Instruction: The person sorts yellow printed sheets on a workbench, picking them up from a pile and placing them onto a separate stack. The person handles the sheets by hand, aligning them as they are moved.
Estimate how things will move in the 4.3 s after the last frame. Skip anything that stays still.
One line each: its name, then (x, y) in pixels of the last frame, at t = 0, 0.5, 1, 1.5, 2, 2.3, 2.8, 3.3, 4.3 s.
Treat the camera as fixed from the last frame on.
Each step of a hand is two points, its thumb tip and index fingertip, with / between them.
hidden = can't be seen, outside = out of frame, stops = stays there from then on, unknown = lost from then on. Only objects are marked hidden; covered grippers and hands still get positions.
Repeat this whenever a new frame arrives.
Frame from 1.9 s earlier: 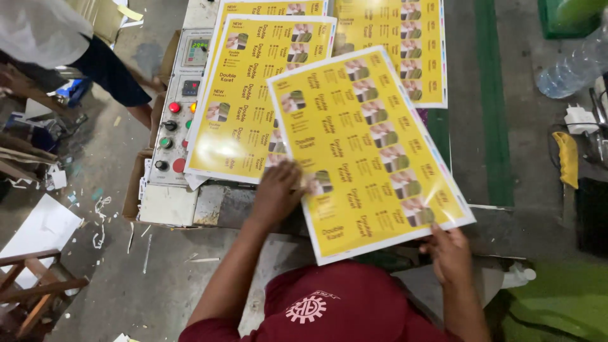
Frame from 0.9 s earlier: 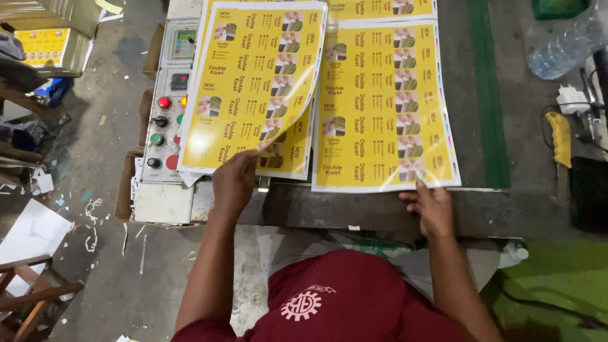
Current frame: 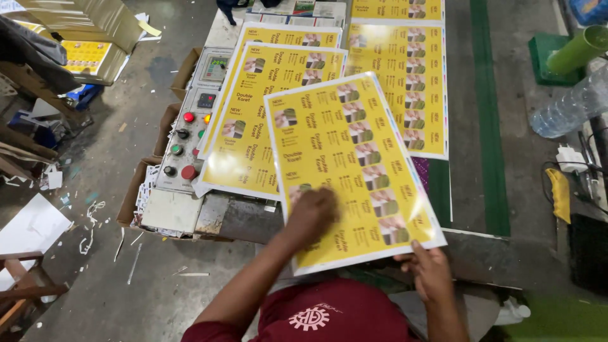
yellow printed sheet: (347, 173) (420, 176) (406, 160) (410, 78) (410, 78) (410, 78) (410, 78) (410, 78) hidden
yellow printed sheet: (257, 114) (291, 108) (301, 108) (312, 122) (365, 164) (392, 174) (424, 184) (394, 153) (388, 82)
yellow printed sheet: hidden hidden hidden (281, 96) (281, 96) (281, 96) (281, 96) (284, 117) (336, 153)
left hand: (331, 208)/(332, 208) (275, 189)/(277, 175) (278, 169)/(281, 165) (300, 191)/(301, 188) (380, 251)/(381, 231) (315, 184)/(310, 174) (278, 177)/(277, 161) (277, 175)/(275, 175) (372, 239)/(373, 221)
right hand: (416, 245)/(411, 240) (468, 272)/(465, 268) (435, 252)/(433, 249) (430, 231)/(430, 220) (389, 233)/(383, 228) (438, 249)/(437, 244) (458, 275)/(454, 275) (421, 230)/(417, 228) (381, 227)/(378, 221)

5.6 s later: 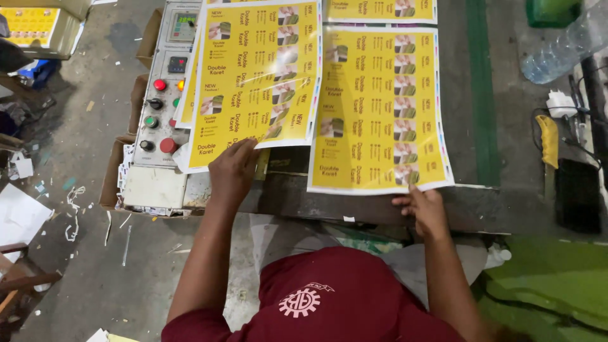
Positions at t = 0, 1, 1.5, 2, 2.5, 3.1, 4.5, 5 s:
yellow printed sheet: (380, 106) (399, 38) (399, 38) (399, 38) (399, 38) hidden hidden hidden
yellow printed sheet: (255, 81) (352, 145) (390, 161) (403, 147) (399, 128) (378, 49) outside outside
yellow printed sheet: hidden (252, 58) (252, 58) (252, 58) (250, 62) (243, 60) (395, 91) (378, 55)
left hand: (257, 149)/(256, 141) (332, 186)/(330, 170) (302, 151)/(282, 130) (283, 143)/(272, 127) (271, 137)/(269, 130) (265, 140)/(266, 135) (288, 150)/(266, 122) (269, 140)/(271, 134)
right hand: (413, 187)/(410, 185) (419, 213)/(423, 207) (447, 239)/(447, 233) (464, 233)/(462, 227) (461, 217)/(463, 212) (432, 115)/(435, 110) (439, 174)/(439, 166) (417, 119)/(418, 114)

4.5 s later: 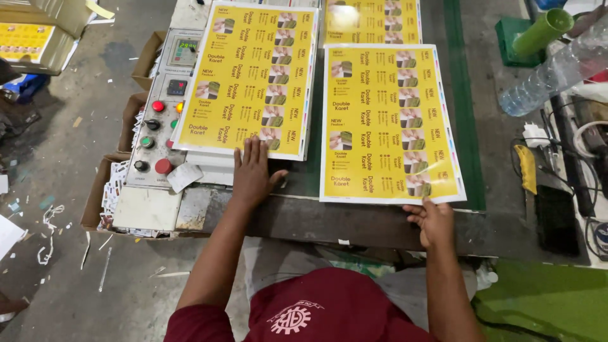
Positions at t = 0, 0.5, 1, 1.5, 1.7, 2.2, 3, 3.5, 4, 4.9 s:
yellow printed sheet: (388, 122) (372, 89) (393, 48) (393, 48) (393, 48) (393, 48) (393, 48) (393, 48) hidden hidden
yellow printed sheet: (252, 78) (256, 84) (296, 132) (371, 163) (406, 163) (399, 129) (377, 55) (376, 22) outside outside
yellow printed sheet: hidden hidden (258, 80) (258, 80) (258, 80) (256, 83) (261, 68) (266, 59) (284, 74) (387, 89)
left hand: (284, 172)/(264, 144) (266, 161)/(269, 155) (329, 201)/(332, 195) (319, 183)/(318, 174) (300, 169)/(277, 135) (283, 163)/(280, 151) (281, 163)/(280, 151) (280, 162)/(279, 150) (311, 142)/(318, 131) (284, 164)/(276, 151)
right hand: (426, 200)/(426, 193) (405, 147)/(406, 143) (355, 202)/(353, 191) (424, 223)/(427, 217) (448, 232)/(449, 229) (437, 193)/(436, 194) (408, 126)/(410, 123) (399, 85)/(399, 88) (342, 168)/(335, 160) (428, 146)/(428, 142)

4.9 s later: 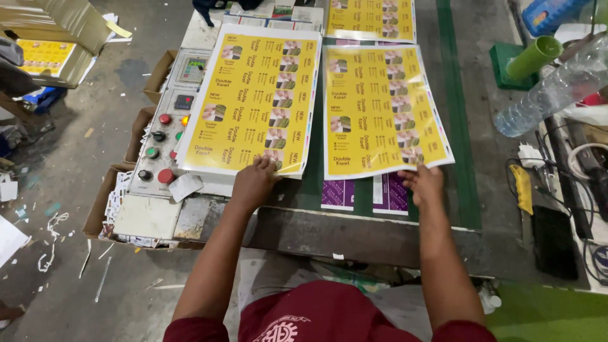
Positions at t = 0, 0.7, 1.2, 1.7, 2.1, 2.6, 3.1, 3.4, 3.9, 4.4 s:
yellow printed sheet: (380, 109) (353, 48) (353, 48) (353, 48) (353, 48) (353, 48) (353, 48) hidden hidden hidden
yellow printed sheet: (255, 100) (261, 111) (325, 177) (365, 162) (352, 132) (352, 71) (360, 19) stops
yellow printed sheet: hidden hidden (242, 100) (242, 100) (246, 101) (245, 90) (250, 87) (265, 103) (356, 140) (375, 102)
yellow printed sheet: hidden hidden hidden hidden hidden hidden hidden hidden (246, 91) (258, 94)
left hand: (280, 179)/(273, 166) (283, 174)/(286, 170) (351, 239)/(354, 219) (288, 185)/(269, 160) (277, 170)/(276, 165) (274, 171)/(278, 164) (273, 169)/(278, 164) (300, 170)/(301, 168) (303, 183)/(302, 175) (277, 174)/(279, 161)
right hand: (422, 164)/(423, 160) (365, 178)/(362, 172) (386, 219)/(388, 214) (438, 213)/(439, 215) (426, 188)/(426, 191) (403, 137)/(407, 133) (394, 106)/(394, 107) (342, 177)/(338, 170) (410, 205)/(412, 197) (412, 162)/(413, 161)

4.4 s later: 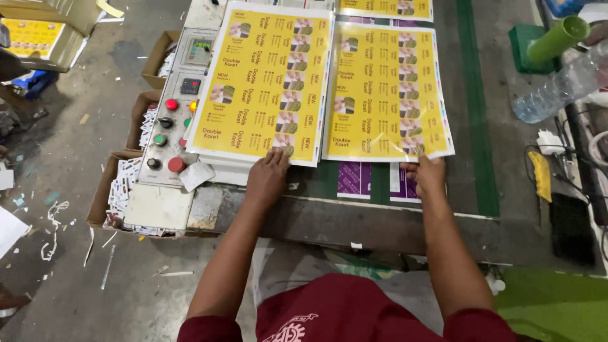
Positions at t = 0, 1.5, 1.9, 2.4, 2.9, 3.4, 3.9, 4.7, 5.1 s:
yellow printed sheet: (388, 92) (390, 43) hidden hidden hidden hidden hidden hidden hidden
yellow printed sheet: (266, 84) (411, 143) (411, 124) (389, 80) (403, 21) stops
yellow printed sheet: hidden (266, 79) (265, 85) (263, 81) (267, 76) (341, 146) (393, 156) (385, 75) (386, 44)
yellow printed sheet: hidden hidden hidden hidden hidden (265, 76) (265, 76) (271, 91) (269, 86)
left hand: (286, 167)/(287, 153) (305, 155)/(283, 127) (294, 164)/(288, 148) (288, 160)/(289, 148) (285, 158)/(291, 145) (374, 229)/(380, 212) (300, 174)/(288, 147) (283, 164)/(284, 154) (284, 154)/(288, 148)
right hand: (423, 153)/(422, 153) (449, 215)/(448, 212) (442, 181)/(444, 175) (422, 136)/(427, 138) (404, 107)/(404, 108) (370, 218)/(362, 208) (430, 230)/(427, 224) (415, 120)/(415, 119) (366, 161)/(376, 142)

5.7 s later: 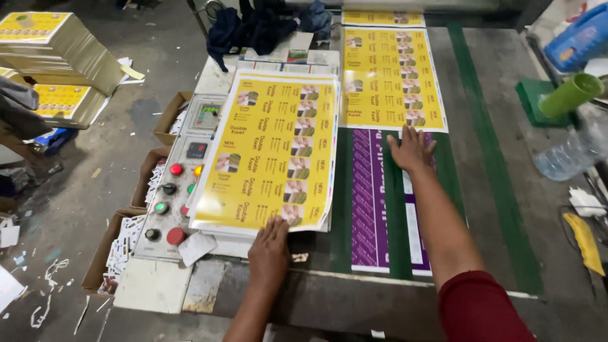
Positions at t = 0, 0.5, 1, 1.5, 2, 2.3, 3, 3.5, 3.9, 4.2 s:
yellow printed sheet: (389, 78) (382, 59) (382, 59) hidden hidden hidden hidden hidden hidden hidden
yellow printed sheet: (271, 150) (300, 161) (354, 170) (407, 123) (394, 75) (393, 75) (393, 75) hidden hidden hidden
yellow printed sheet: hidden (236, 158) (236, 158) (236, 158) (282, 126) (286, 125) (415, 179) (398, 125) (401, 105) (401, 105)
left hand: (283, 240)/(285, 224) (351, 238)/(343, 213) (327, 234)/(328, 214) (301, 231)/(301, 213) (298, 228)/(302, 213) (293, 217)/(297, 210) (310, 240)/(300, 215) (296, 232)/(293, 220) (287, 219)/(284, 218) (270, 203)/(276, 205)
right hand: (390, 138)/(406, 126) (360, 240)/(346, 224) (407, 221)/(405, 218) (427, 176)/(434, 175) (398, 108)/(397, 113) (374, 167)/(373, 160) (441, 240)/(440, 240) (434, 172)/(436, 170) (436, 199)/(437, 192) (398, 254)/(392, 242)

